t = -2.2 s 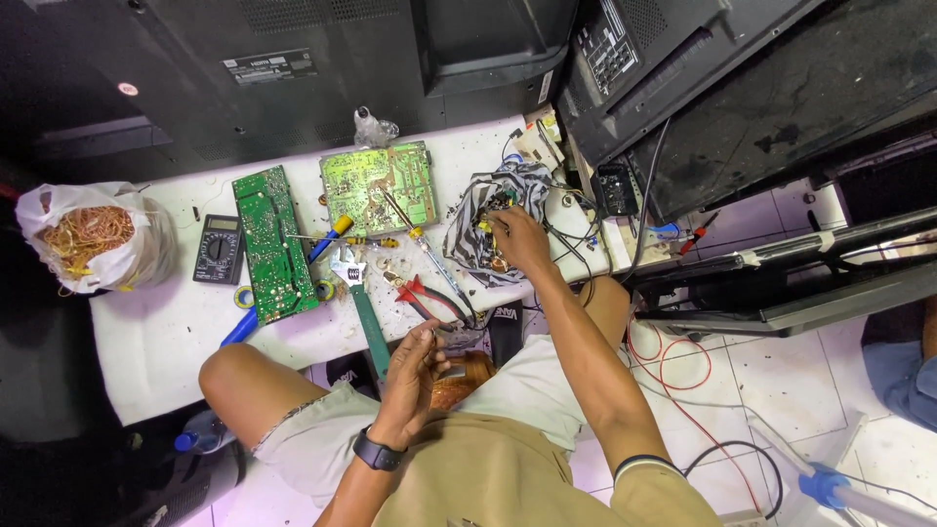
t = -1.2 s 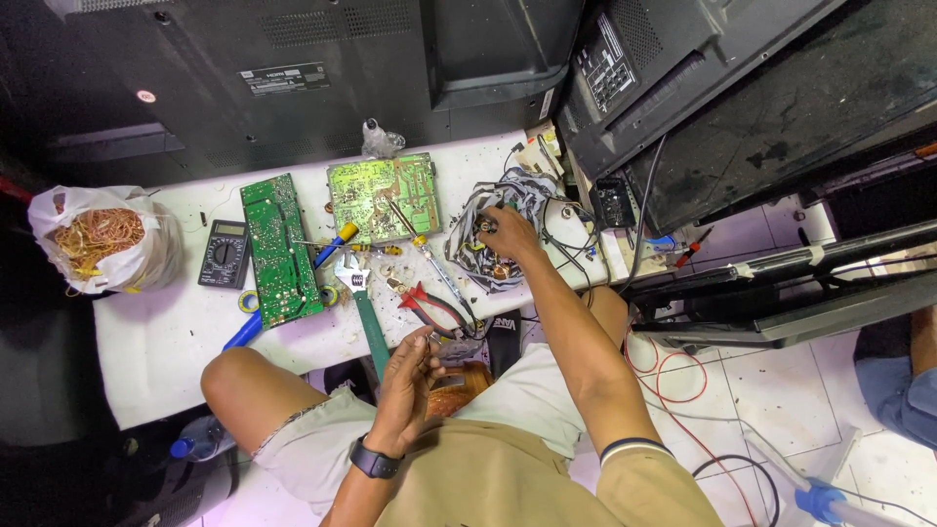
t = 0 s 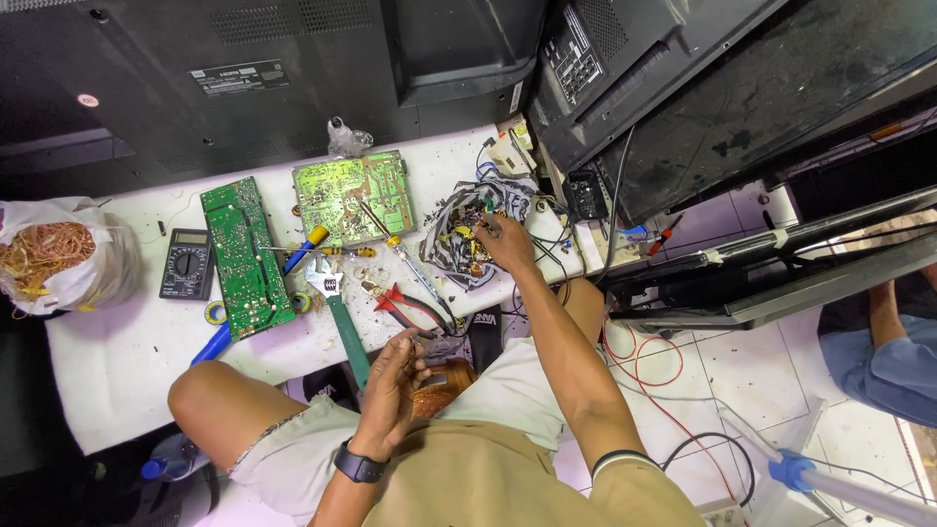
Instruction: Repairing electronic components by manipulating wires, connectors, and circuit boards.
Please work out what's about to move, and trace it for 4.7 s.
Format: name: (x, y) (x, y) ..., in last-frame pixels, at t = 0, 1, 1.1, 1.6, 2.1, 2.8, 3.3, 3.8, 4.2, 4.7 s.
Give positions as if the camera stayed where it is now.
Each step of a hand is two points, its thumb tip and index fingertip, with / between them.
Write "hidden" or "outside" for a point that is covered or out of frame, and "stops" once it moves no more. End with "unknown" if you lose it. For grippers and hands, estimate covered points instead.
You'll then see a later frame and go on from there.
small copper-wound toroid coil: hidden hidden (489, 233) (512, 253) (514, 272) (516, 276) (515, 282) (522, 279) (536, 287) (522, 287)
flat gray metal blade: (492, 224) (505, 232) (514, 234) (538, 255) (544, 270) (553, 285) (553, 288) (564, 287) (571, 292) (558, 294)
small dark component scrap: (419, 341) (413, 344) (416, 344) (450, 311) hidden hidden hidden hidden (466, 258) hidden
left hand: (406, 344)/(415, 332) (399, 347)/(407, 334) (402, 345)/(411, 334) (438, 314)/(449, 304) (505, 280)/(503, 268) (506, 281)/(507, 282) (502, 280)/(506, 288) (479, 266)/(498, 268) (461, 235)/(473, 238) (504, 277)/(507, 254)
right hand: (473, 226)/(484, 216) (488, 233)/(488, 231) (494, 236)/(493, 234) (515, 251)/(513, 251) (519, 271)/(513, 268) (520, 281)/(516, 268) (521, 286)/(514, 273) (531, 288)/(525, 275) (544, 291)/(535, 281) (534, 289)/(524, 291)

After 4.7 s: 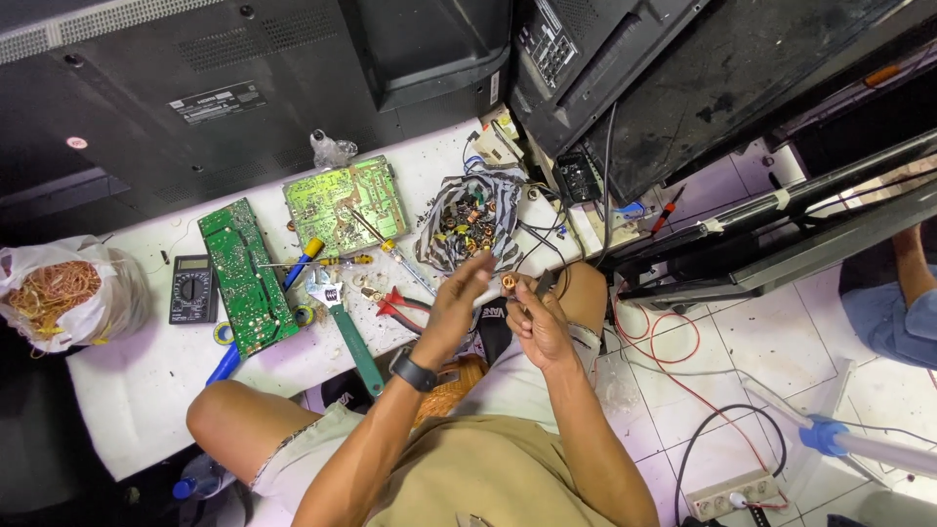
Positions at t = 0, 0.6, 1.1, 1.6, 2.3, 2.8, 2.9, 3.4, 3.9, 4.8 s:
small copper-wound toroid coil: (508, 281) (496, 290) (481, 288) (484, 297) (478, 291) (479, 293) (479, 292) (481, 296) (483, 314) (476, 289)
flat gray metal blade: (545, 284) (530, 288) hidden hidden hidden (520, 292) (521, 290) (526, 303) hidden hidden
left hand: (485, 273)/(488, 250) (497, 300)/(497, 276) (489, 300)/(471, 280) (491, 306)/(482, 287) (484, 300)/(477, 281) (477, 298)/(480, 281) (479, 301)/(481, 281) (483, 305)/(480, 285) (487, 321)/(482, 311) (481, 296)/(482, 278)
right hand: (520, 282)/(510, 285) (513, 278)/(505, 295) (500, 309)/(495, 272) (498, 310)/(495, 284) (509, 298)/(491, 279) (499, 293)/(492, 290) (499, 293)/(492, 290) (491, 305)/(496, 297) (496, 309)/(501, 305) (499, 282)/(491, 290)

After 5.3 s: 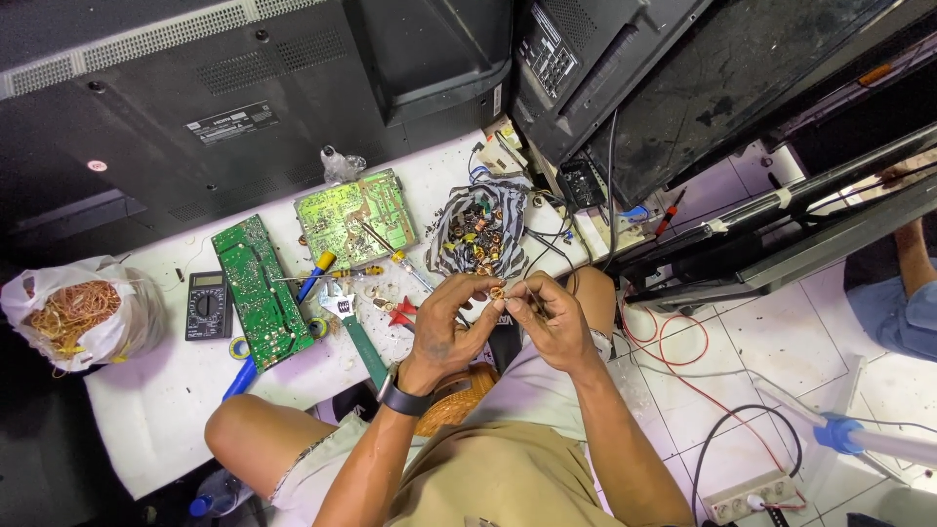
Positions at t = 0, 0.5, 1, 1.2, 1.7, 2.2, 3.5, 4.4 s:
small copper-wound toroid coil: (496, 291) (479, 290) (486, 296) (483, 299) (453, 306) (460, 310) (488, 308) (491, 310)
left hand: (501, 300)/(502, 282) (487, 299)/(483, 281) (495, 305)/(484, 287) (494, 309)/(481, 292) (467, 314)/(448, 298) (471, 315)/(457, 304) (486, 321)/(471, 287) (488, 320)/(474, 291)
right hand: (509, 299)/(508, 296) (526, 296)/(528, 297) (513, 264)/(514, 254) (488, 264)/(497, 248) (482, 261)/(481, 247) (469, 312)/(476, 304) (503, 311)/(500, 311) (509, 313)/(494, 309)

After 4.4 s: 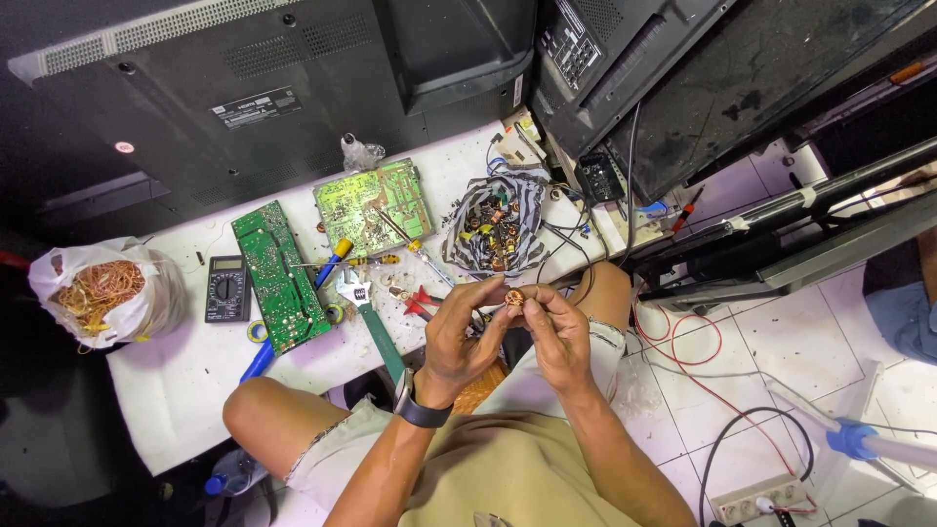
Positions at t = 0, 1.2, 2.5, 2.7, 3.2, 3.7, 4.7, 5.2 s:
small copper-wound toroid coil: (514, 297) (520, 310) (494, 297) (495, 293) (505, 297) (519, 300) (524, 295) (533, 298)
left hand: (511, 307)/(499, 278) (520, 320)/(518, 295) (492, 304)/(500, 279) (490, 299)/(496, 275) (498, 301)/(505, 280) (516, 307)/(519, 281) (525, 304)/(526, 274) (533, 306)/(536, 280)
right hand: (530, 302)/(515, 297) (539, 308)/(529, 310) (514, 309)/(512, 296) (507, 310)/(506, 300) (520, 306)/(520, 308) (534, 304)/(533, 306) (535, 304)/(540, 280) (547, 295)/(540, 291)

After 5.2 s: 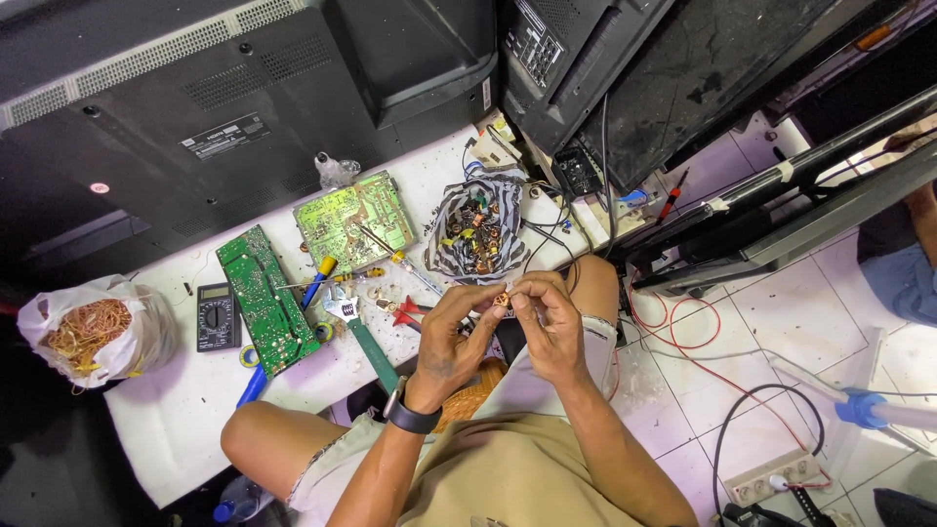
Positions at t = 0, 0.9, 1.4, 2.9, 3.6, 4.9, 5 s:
small copper-wound toroid coil: (502, 300) (511, 303) (504, 299) (498, 293) (501, 291) (457, 286) (463, 290)
left hand: (501, 309)/(502, 283) (505, 309)/(514, 286) (497, 304)/(504, 279) (492, 300)/(499, 277) (498, 297)/(505, 272) (455, 292)/(462, 268) (461, 297)/(468, 270)
right hand: (518, 296)/(511, 293) (544, 326)/(552, 328) (515, 311)/(520, 300) (500, 305)/(510, 277) (519, 293)/(515, 295) (533, 329)/(540, 340) (504, 321)/(508, 308)

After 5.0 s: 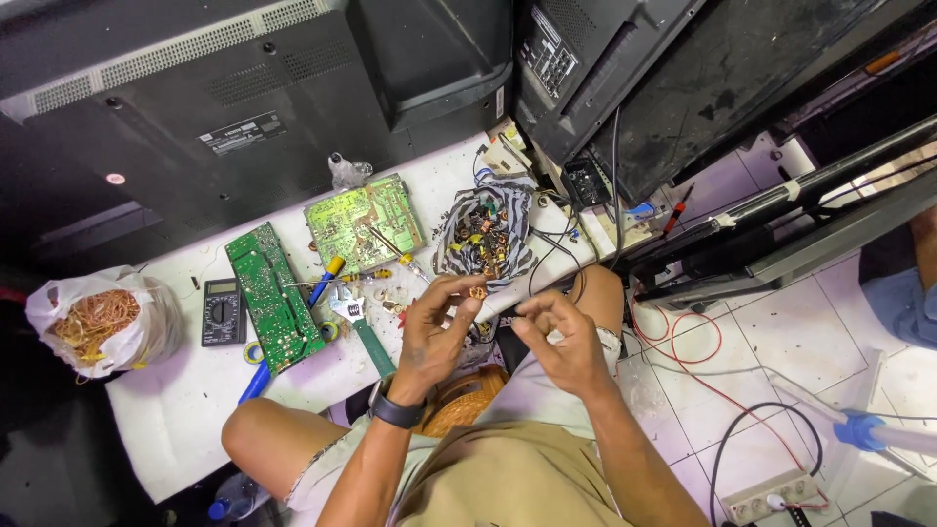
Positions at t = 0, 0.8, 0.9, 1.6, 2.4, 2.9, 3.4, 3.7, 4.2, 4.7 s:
small copper-wound toroid coil: (477, 293) (497, 298) (496, 298) (502, 308) (494, 317) (499, 309) (501, 313) (499, 315) (490, 310) (485, 312)
left hand: (475, 299)/(483, 273) (494, 303)/(499, 278) (494, 303)/(501, 278) (506, 318)/(501, 291) (481, 305)/(499, 297) (497, 317)/(499, 289) (496, 322)/(496, 295) (497, 324)/(494, 298) (496, 323)/(487, 294) (494, 325)/(479, 298)
right hand: (515, 326)/(519, 313) (505, 309)/(497, 313) (504, 309)/(496, 314) (513, 311)/(512, 308) (508, 318)/(505, 316) (512, 315)/(510, 314) (516, 316)/(514, 319) (516, 317)/(511, 321) (507, 307)/(500, 311) (487, 316)/(488, 313)

